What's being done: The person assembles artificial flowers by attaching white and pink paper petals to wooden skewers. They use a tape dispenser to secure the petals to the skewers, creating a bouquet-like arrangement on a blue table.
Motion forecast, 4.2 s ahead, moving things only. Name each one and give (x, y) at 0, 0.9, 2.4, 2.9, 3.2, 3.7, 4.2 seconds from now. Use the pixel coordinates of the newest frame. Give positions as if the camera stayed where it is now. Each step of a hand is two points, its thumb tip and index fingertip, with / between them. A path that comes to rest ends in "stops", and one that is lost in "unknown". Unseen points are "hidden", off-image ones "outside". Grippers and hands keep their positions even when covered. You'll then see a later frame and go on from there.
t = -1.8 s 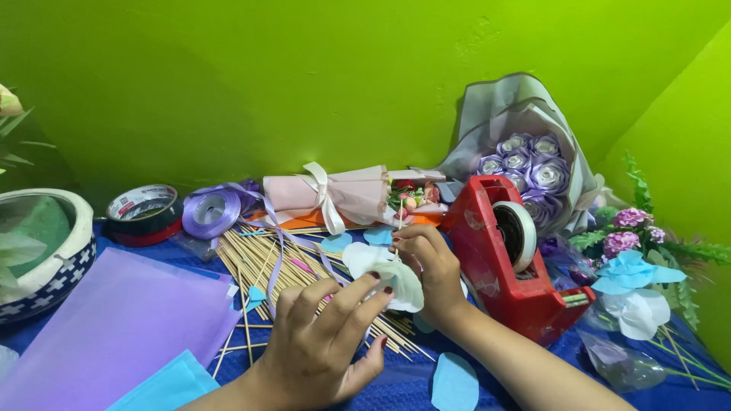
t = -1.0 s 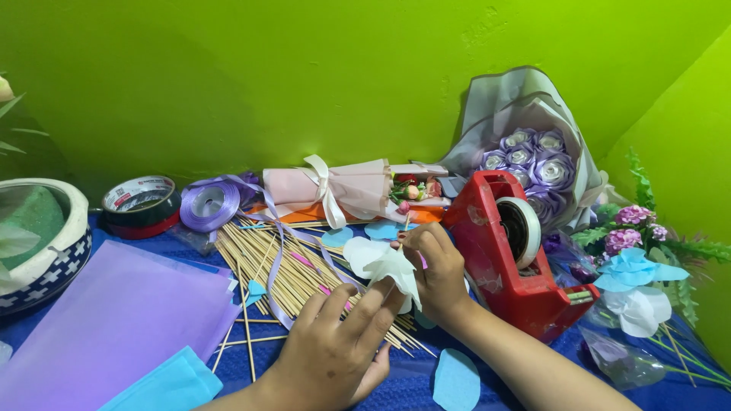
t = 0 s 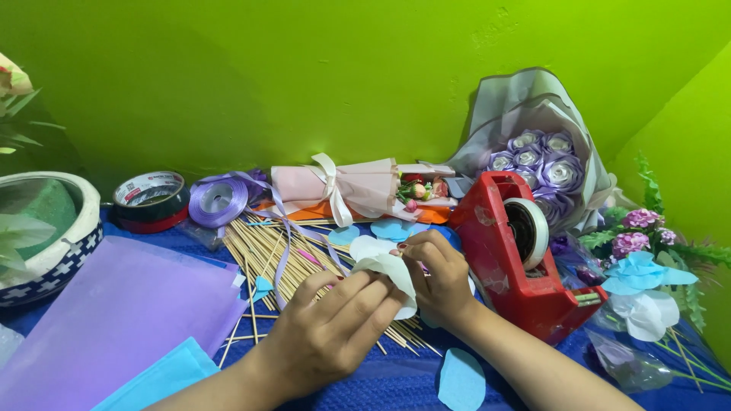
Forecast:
white paper flower on a wooden skewer: (391, 279) (392, 287) (353, 242) (357, 234) (344, 227) (354, 231) (357, 228)
left hand: (382, 317)/(402, 295) (368, 286)/(367, 266) (344, 278)/(344, 247) (383, 319)/(385, 267) (337, 266)/(334, 229) (362, 297)/(335, 235) (373, 310)/(369, 270)

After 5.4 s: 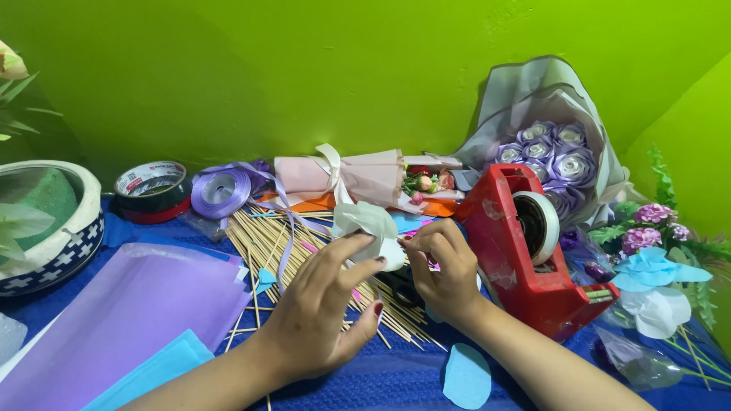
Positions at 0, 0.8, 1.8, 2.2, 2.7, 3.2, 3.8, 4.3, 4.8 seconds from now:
left hand: (379, 304)/(379, 264) (374, 298)/(357, 235) (383, 317)/(387, 272) (368, 297)/(364, 244) (361, 280)/(355, 232) (371, 298)/(365, 246) (382, 320)/(403, 279) (385, 321)/(401, 277) (382, 310)/(378, 251)
right hand: (406, 244)/(413, 250) (402, 244)/(391, 229) (401, 248)/(398, 245) (399, 247)/(398, 243) (399, 246)/(400, 242) (400, 252)/(395, 245) (403, 245)/(399, 240) stops

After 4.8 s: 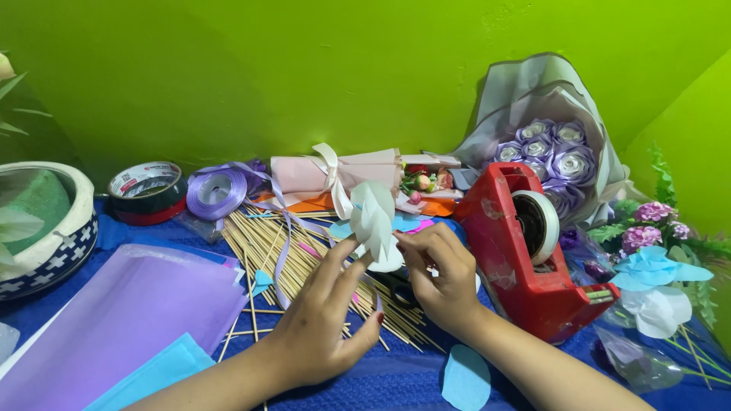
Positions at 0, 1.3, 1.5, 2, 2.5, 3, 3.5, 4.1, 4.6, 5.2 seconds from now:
white paper flower on a wooden skewer: (372, 221) (358, 228) (365, 226) (373, 225) (373, 224) (375, 237) (379, 241) (388, 254) (381, 266) (376, 258)
left hand: (381, 312)/(376, 252) (351, 277)/(353, 242) (366, 296)/(364, 249) (382, 318)/(383, 262) (363, 295)/(362, 249) (364, 301)/(365, 245) (368, 308)/(370, 263) (374, 315)/(377, 266) (354, 270)/(357, 264) (356, 287)/(365, 268)
right hand: (404, 247)/(397, 240) (399, 249)/(392, 244) (399, 249)/(387, 234) (404, 246)/(394, 238) (398, 249)/(395, 247) (396, 251)/(398, 254) (403, 250)/(410, 254) (401, 257)/(393, 245) (391, 266)/(385, 269) (393, 264)/(388, 271)

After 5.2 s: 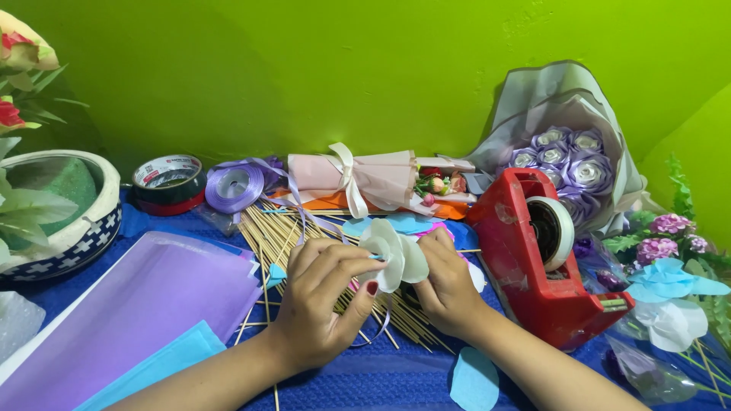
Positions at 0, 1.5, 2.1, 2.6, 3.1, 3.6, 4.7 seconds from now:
white paper flower on a wooden skewer: (392, 256) (396, 240) (398, 254) (399, 255) (391, 251) (385, 248) (377, 245)
left hand: (373, 283)/(381, 265) (381, 294)/(378, 263) (381, 284)/(372, 269) (375, 287)/(376, 283) (383, 301)/(385, 261) (357, 257)/(370, 244) (351, 256)/(366, 242)
right hand: (408, 263)/(401, 270) (411, 260)/(402, 258) (418, 269)/(408, 278) (419, 270)/(408, 281) (414, 260)/(394, 248) (410, 255)/(396, 248) (409, 256)/(391, 236)

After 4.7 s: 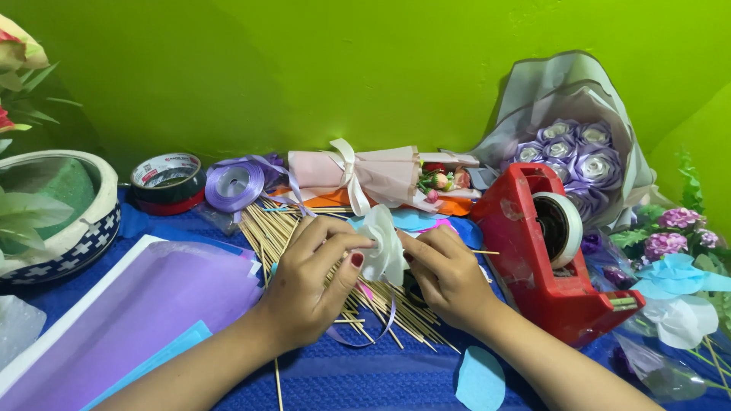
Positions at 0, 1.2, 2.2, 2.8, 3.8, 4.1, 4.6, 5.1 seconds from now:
white paper flower on a wooden skewer: (382, 245) (369, 228) (373, 248) (360, 246) stops
light blue paper petal: (481, 378) (481, 378) (481, 378) (481, 378) (472, 383) (465, 379) (473, 315) (476, 322)
left hand: (355, 258)/(370, 243) (357, 250)/(348, 251) stops
right hand: (414, 255)/(395, 235) (389, 281)/(381, 240) (460, 368)/(389, 268) (457, 394)/(394, 279) (476, 365)/(484, 358) (459, 380)/(473, 342) (475, 304)/(480, 289) (475, 307)/(472, 294)

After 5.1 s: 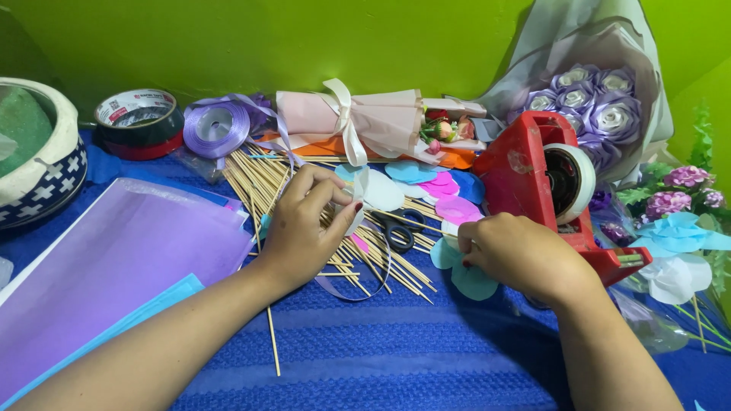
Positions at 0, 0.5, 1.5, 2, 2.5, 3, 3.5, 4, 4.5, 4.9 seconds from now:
white paper flower on a wooden skewer: (358, 194) (358, 196) (359, 196) (358, 191) (364, 175) (388, 198) (402, 211) (398, 228) (401, 218) (392, 216)
light blue paper petal: (475, 277) (477, 283) (461, 281) (467, 241) (450, 244) (443, 229) (438, 235) (432, 241) (443, 251) (436, 243)
pink paper petal: (458, 210) (458, 210) (458, 210) (470, 175) (473, 176) (475, 178) (477, 180) (477, 174) stops
left hand: (355, 201)/(344, 205) (356, 201)/(345, 205) (358, 202)/(345, 207) (353, 196)/(339, 203) (359, 210)/(350, 213) (346, 198)/(358, 192) (371, 212)/(363, 186) (395, 234)/(390, 222) (363, 226)/(373, 214) (383, 227)/(387, 212)
right hand: (472, 262)/(470, 250) (471, 274)/(466, 262) (462, 269)/(459, 261) (474, 212)/(462, 196) (426, 212)/(413, 211) (425, 207)/(416, 206) (421, 215)/(424, 196) (431, 203)/(419, 202) (430, 196)/(433, 196) (433, 193)/(427, 202)

